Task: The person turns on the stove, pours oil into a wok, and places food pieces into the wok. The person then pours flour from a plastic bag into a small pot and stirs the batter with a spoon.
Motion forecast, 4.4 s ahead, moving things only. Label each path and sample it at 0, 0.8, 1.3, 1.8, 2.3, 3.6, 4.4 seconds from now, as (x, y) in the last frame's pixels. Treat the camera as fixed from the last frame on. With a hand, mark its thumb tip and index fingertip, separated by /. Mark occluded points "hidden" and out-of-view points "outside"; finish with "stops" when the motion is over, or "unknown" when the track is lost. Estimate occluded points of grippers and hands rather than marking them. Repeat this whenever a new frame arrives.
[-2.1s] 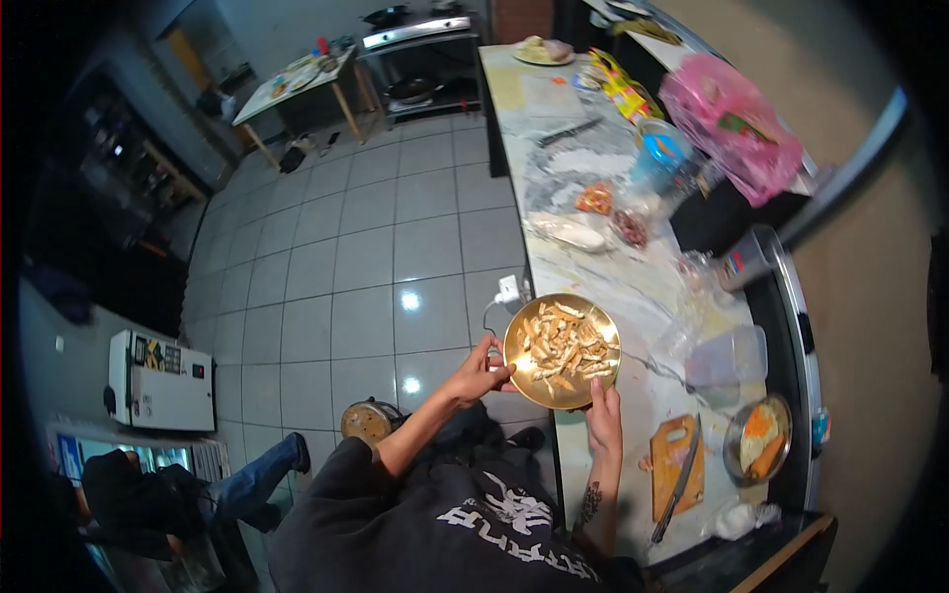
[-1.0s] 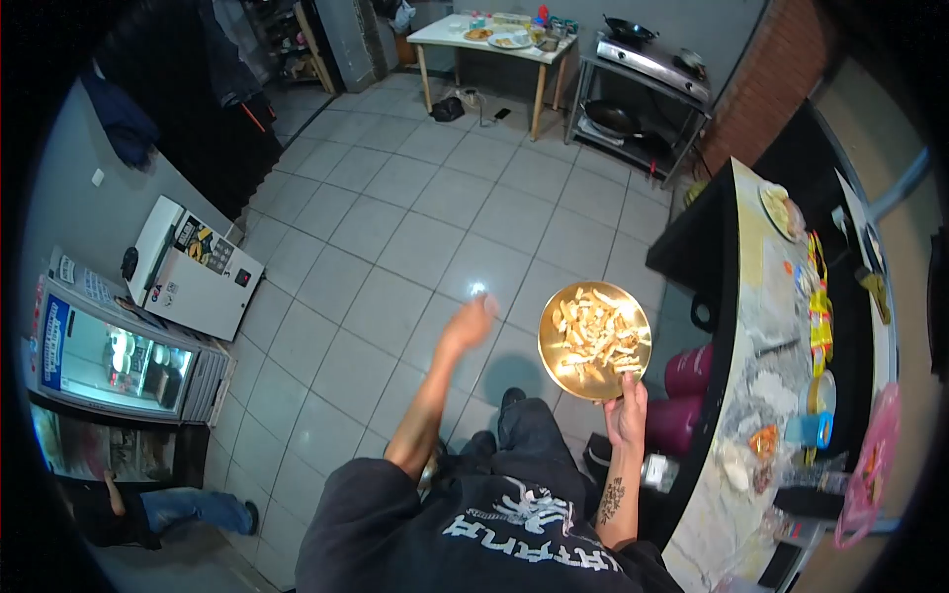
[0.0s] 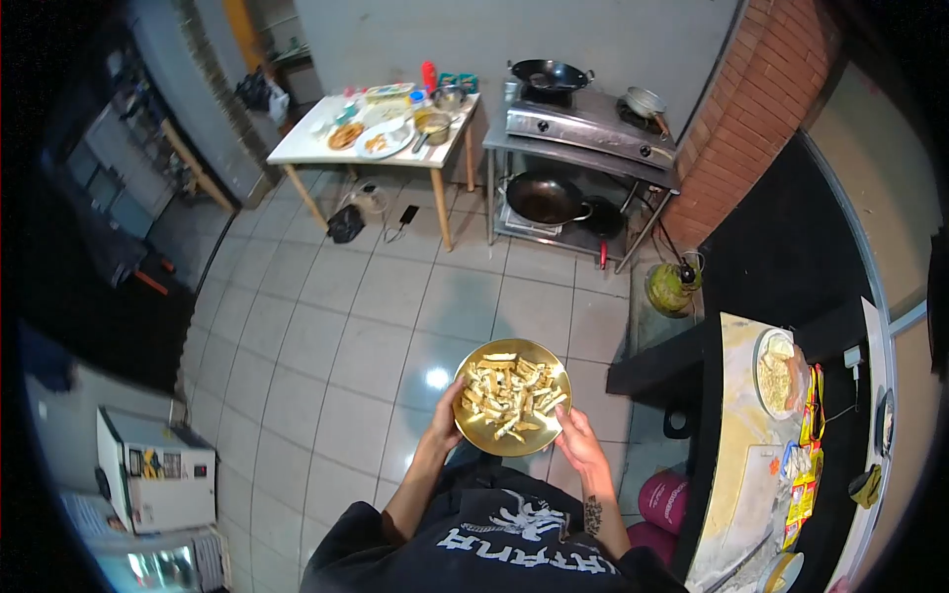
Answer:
gold plate of food strips: (512, 396) (503, 160) (498, 164) (494, 167) (489, 196) (482, 212) (486, 213)
left hand: (460, 378)/(481, 373) (463, 149)/(478, 161) unknown
right hand: (558, 408)/(545, 407) (541, 137)/(543, 141) (540, 124)/(543, 128) stops

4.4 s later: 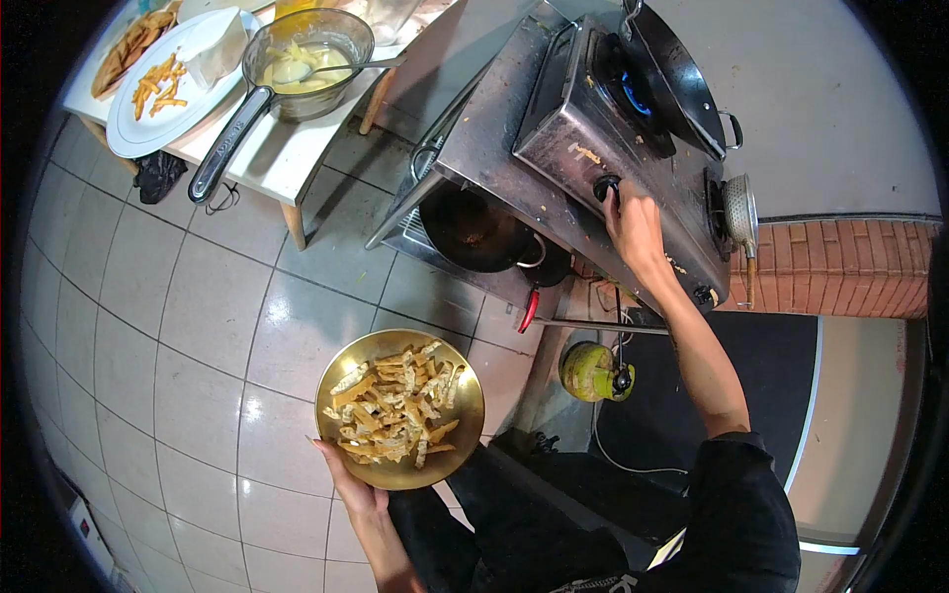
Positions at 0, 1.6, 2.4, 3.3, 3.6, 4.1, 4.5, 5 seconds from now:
gold plate of food strips: (400, 409) (407, 409) (445, 411) (690, 244) (687, 227) (698, 218) stops
left hand: (311, 443)/(337, 409) (322, 441)/(345, 409) (345, 437)/(373, 403) (694, 227)/(677, 233) (708, 200)/(700, 214) (653, 161)/(653, 187) (553, 89)/(542, 102) outside
right hand: (609, 192)/(620, 198) (609, 202)/(619, 199) (574, 335)/(557, 347) (707, 291)/(695, 284) (708, 269)/(697, 262) (695, 256)/(680, 263) (642, 191)/(632, 204) (568, 73)/(553, 85)

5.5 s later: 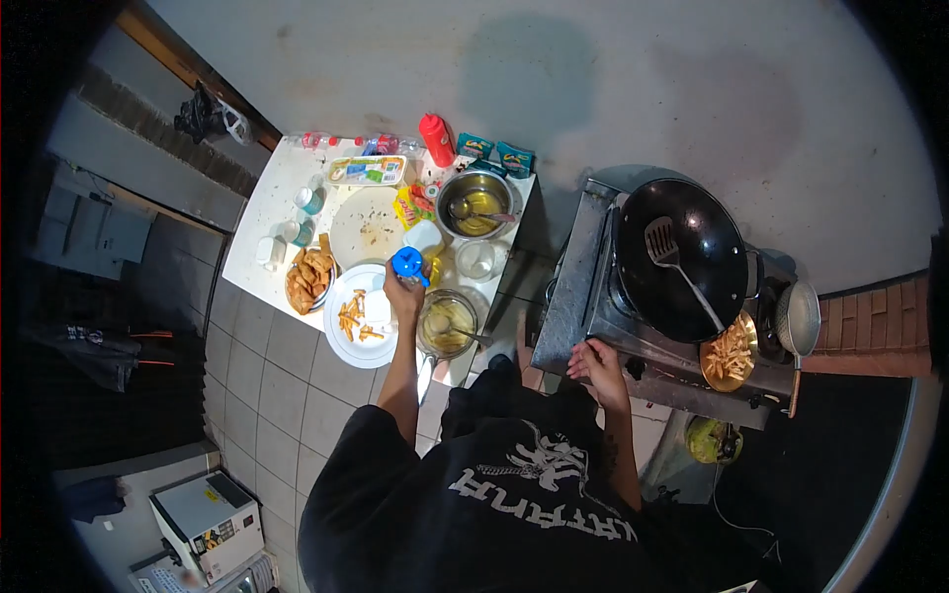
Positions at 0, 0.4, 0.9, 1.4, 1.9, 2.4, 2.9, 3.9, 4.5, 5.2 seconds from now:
oil squeeze bottle with blue cap: (415, 268) (403, 250) (588, 343) (737, 347) (763, 286) (743, 255) (731, 191) (769, 221) (772, 222) (727, 180)
left hand: (428, 266)/(403, 256) (425, 250)/(394, 238) (619, 378)/(645, 339) (706, 363)/(721, 314) (630, 297)/(625, 265) (625, 301)/(624, 275) (619, 313)/(618, 288) (620, 320)/(620, 297) (616, 325)/(613, 300) (602, 331)/(598, 306)
right hand: (582, 344)/(575, 351) (570, 347)/(562, 354) (632, 347)/(572, 363) (786, 353)/(768, 332) (775, 287)/(792, 280) (746, 263)/(773, 248) (735, 191)/(763, 187) (766, 226)/(794, 211) (771, 229)/(795, 213) (735, 187)/(759, 173)

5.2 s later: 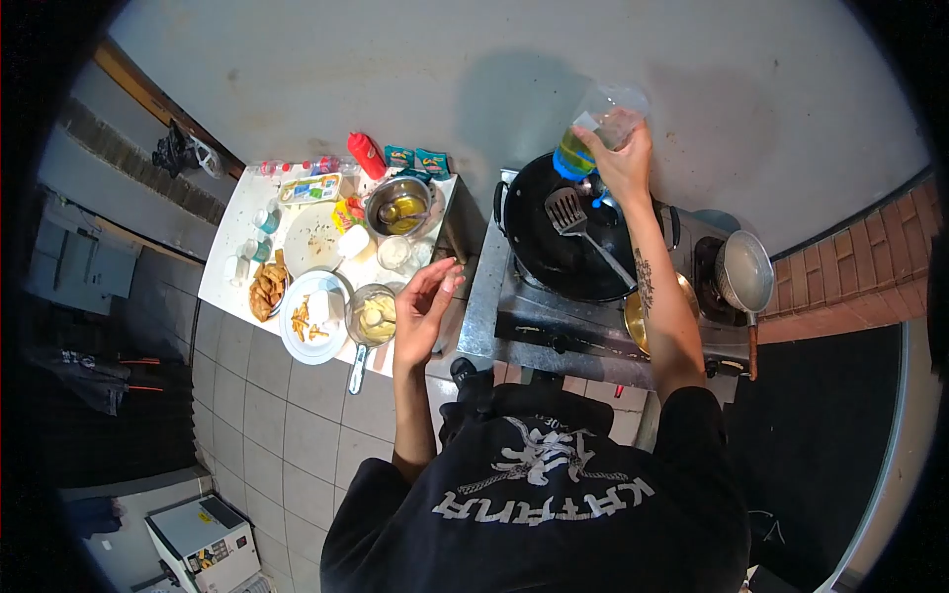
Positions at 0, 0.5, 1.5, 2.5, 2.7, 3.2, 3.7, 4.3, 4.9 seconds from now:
oil squeeze bottle with blue cap: (598, 133) (622, 172) (655, 193) (673, 226) (647, 234) (443, 217) (320, 253) (354, 272) (354, 267)
left hand: (453, 281)/(453, 262) (464, 276)/(464, 257) (466, 278)/(468, 258) (460, 280)/(468, 264) (469, 297)/(479, 286) (357, 277)/(355, 263) (273, 316)/(274, 306) (301, 304)/(299, 297) (304, 304)/(302, 297)
right hand: (579, 129)/(610, 111) (600, 183)/(630, 150) (635, 192)/(668, 175) (676, 210)/(698, 219) (672, 222)/(668, 224) (465, 198)/(456, 195) (331, 225)/(323, 238) (361, 254)/(343, 263) (362, 266)/(341, 290)

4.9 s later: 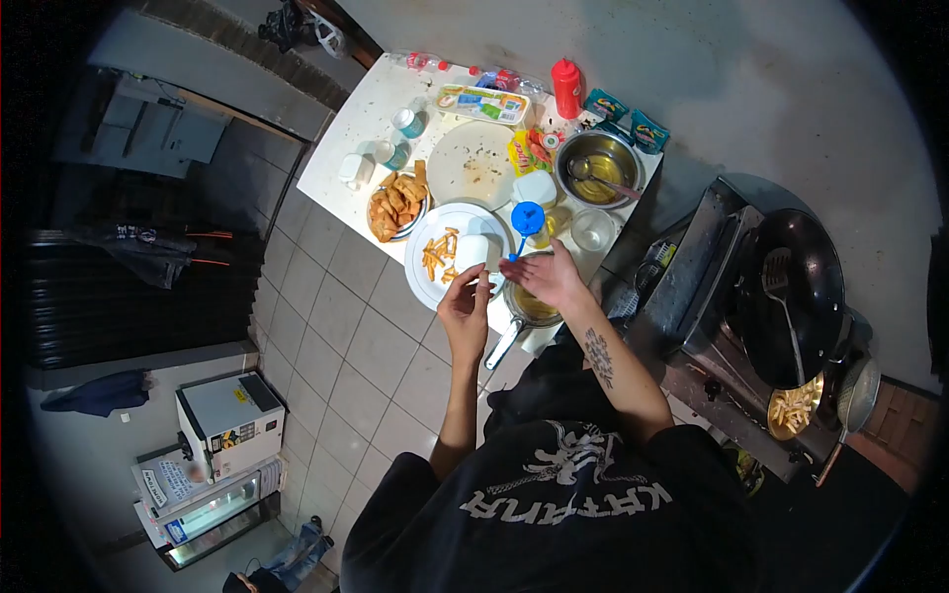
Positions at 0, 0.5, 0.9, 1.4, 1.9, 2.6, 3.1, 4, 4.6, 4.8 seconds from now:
gold plate of food strips: (795, 405) (795, 405) (795, 405) (789, 394) (790, 405) (780, 418) (724, 399) (728, 395) (732, 393) (737, 393)
slotted metal spatula: (784, 307) (784, 307) (784, 307) (784, 307) (784, 307) (784, 307) (785, 306) (817, 347) (817, 368) (812, 365)
left hand: (488, 280)/(484, 267) (643, 317)/(645, 296) (742, 365)/(743, 359) (760, 431)/(753, 432) (773, 437)/(764, 435) (758, 429)/(756, 431) (687, 435)/(695, 436) (688, 438)/(699, 438) (696, 437)/(706, 438) (703, 435)/(713, 433)
right hand: (555, 236)/(517, 254) (674, 343)/(654, 344) (763, 459)/(756, 458) (787, 435)/(778, 435) (793, 444)/(790, 440) (809, 448)/(805, 447) (794, 346)/(802, 340) (827, 398)/(832, 389) (823, 412)/(828, 410) (817, 409)/(822, 406)

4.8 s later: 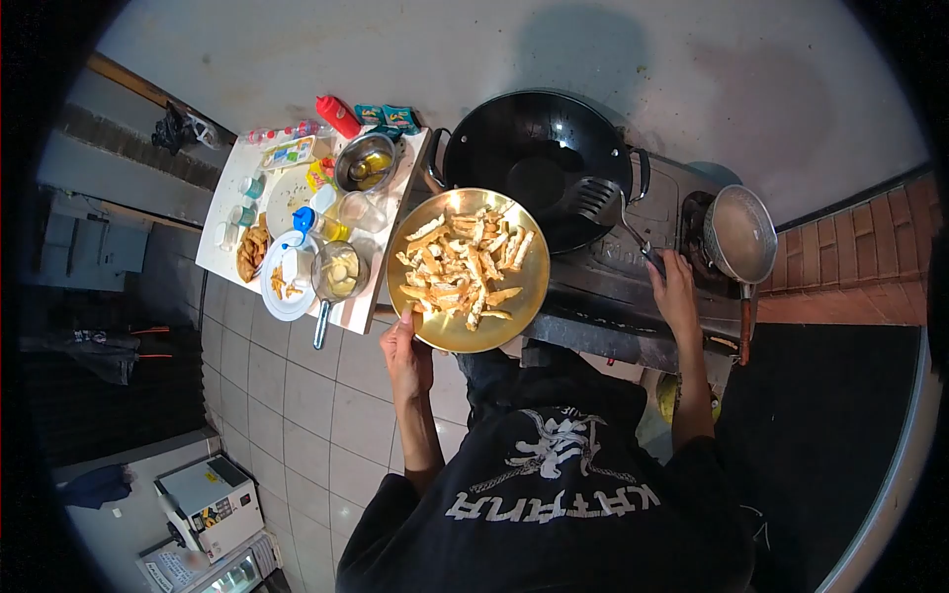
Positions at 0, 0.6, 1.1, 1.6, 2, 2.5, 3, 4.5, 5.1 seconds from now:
gold plate of food strips: (467, 270) (471, 265) (466, 271) (402, 258) (407, 228) (417, 226) (430, 235) (428, 258) (418, 254)
left hand: (398, 308)/(426, 309) (407, 308)/(434, 310) (416, 326)/(444, 323) (367, 308)/(394, 307) (360, 268)/(388, 275) (367, 256)/(393, 267) (378, 267)/(404, 275) (375, 292)/(399, 298) (362, 284)/(387, 293)
right hand: (653, 264)/(661, 260) (659, 259)/(669, 241) (517, 272)/(506, 229) (412, 294)/(391, 254) (409, 242)/(396, 224) (426, 240)/(424, 191) (434, 259)/(435, 202) (409, 292)/(413, 280) (454, 278)/(461, 264)

